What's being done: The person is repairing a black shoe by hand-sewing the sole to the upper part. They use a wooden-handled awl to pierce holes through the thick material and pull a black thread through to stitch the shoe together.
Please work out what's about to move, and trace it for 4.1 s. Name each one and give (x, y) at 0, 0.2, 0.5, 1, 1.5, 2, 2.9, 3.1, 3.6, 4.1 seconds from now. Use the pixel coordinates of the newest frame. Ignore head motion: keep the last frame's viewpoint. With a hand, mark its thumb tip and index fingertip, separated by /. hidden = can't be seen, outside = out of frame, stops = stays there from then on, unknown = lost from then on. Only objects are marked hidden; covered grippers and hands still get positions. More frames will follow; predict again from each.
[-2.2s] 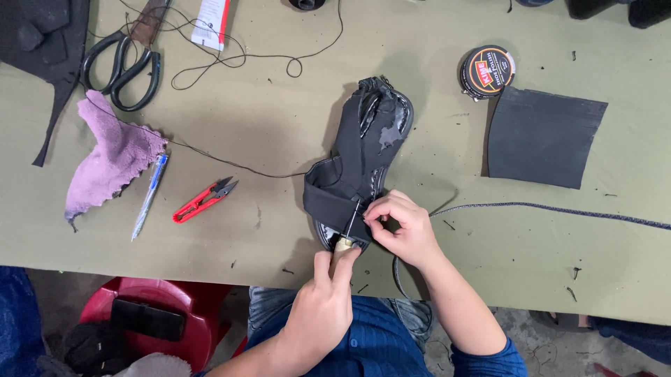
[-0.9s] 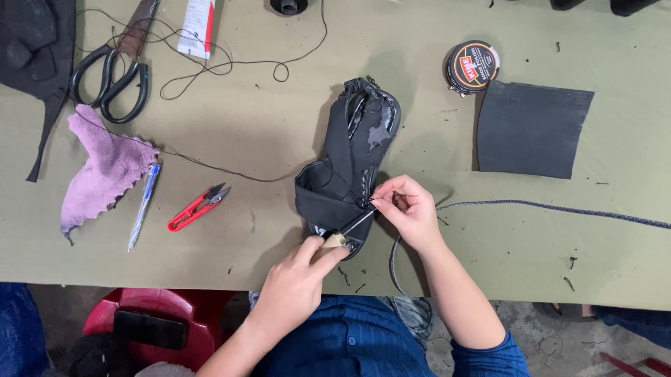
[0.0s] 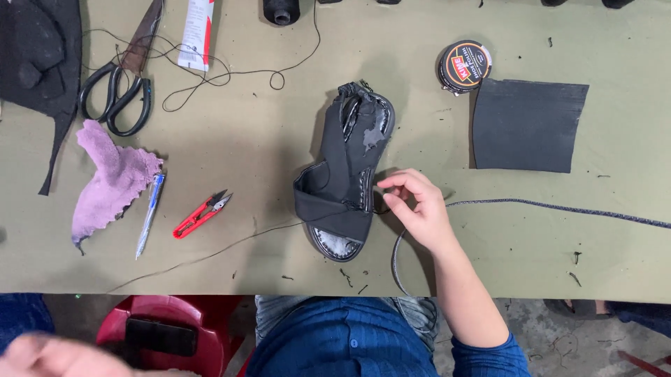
black sandal: (348, 171) (348, 171) (359, 169) (358, 168) (363, 167) (366, 166) (377, 174) stops
wooden-handled awl: (195, 247) (152, 249) (339, 161) (354, 160) (364, 163) (369, 160) (378, 165) (374, 184) (360, 236) (382, 223)
black stitching thread: (241, 241) (251, 235) (248, 236) (248, 231) (256, 225) (259, 222) (264, 228) (256, 239) (256, 239) (264, 241)
right hand: (386, 196)/(380, 188) (380, 220)/(378, 200) (377, 219)/(385, 214) (409, 234)/(422, 245) (437, 242)/(437, 252) (436, 254)/(437, 265) (443, 270)/(444, 283) (446, 249)/(445, 264) (397, 242)/(401, 223) (360, 258)/(395, 221)

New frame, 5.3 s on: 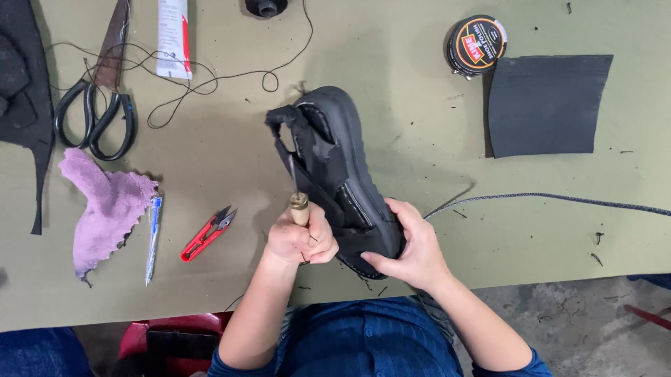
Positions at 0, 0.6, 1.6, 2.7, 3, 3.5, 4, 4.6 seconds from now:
black sandal: (341, 183) (358, 184) (351, 187) (346, 186) (349, 183) (380, 166) (416, 166) (412, 159)
wooden-handled awl: (299, 201) (288, 181) (340, 256) (299, 195) (305, 215) (387, 209) (411, 205) (416, 208)
black stitching thread: (306, 251) (311, 230) hidden (324, 220) (332, 232) (422, 204) (416, 182) (412, 179)
left hand: (307, 241)/(307, 244) (311, 216)/(308, 221) (323, 263)/(334, 257) (320, 233)/(322, 238) (337, 242)/(337, 247) (398, 218)/(403, 214) (409, 209)/(407, 212) (409, 205)/(405, 211)
right hand: (364, 256)/(376, 205) (389, 250)/(404, 228) (378, 253)/(379, 233) (373, 261)/(386, 232) (395, 247)/(414, 239) (466, 201)/(463, 228) (469, 210)/(476, 233) (469, 205)/(480, 226)

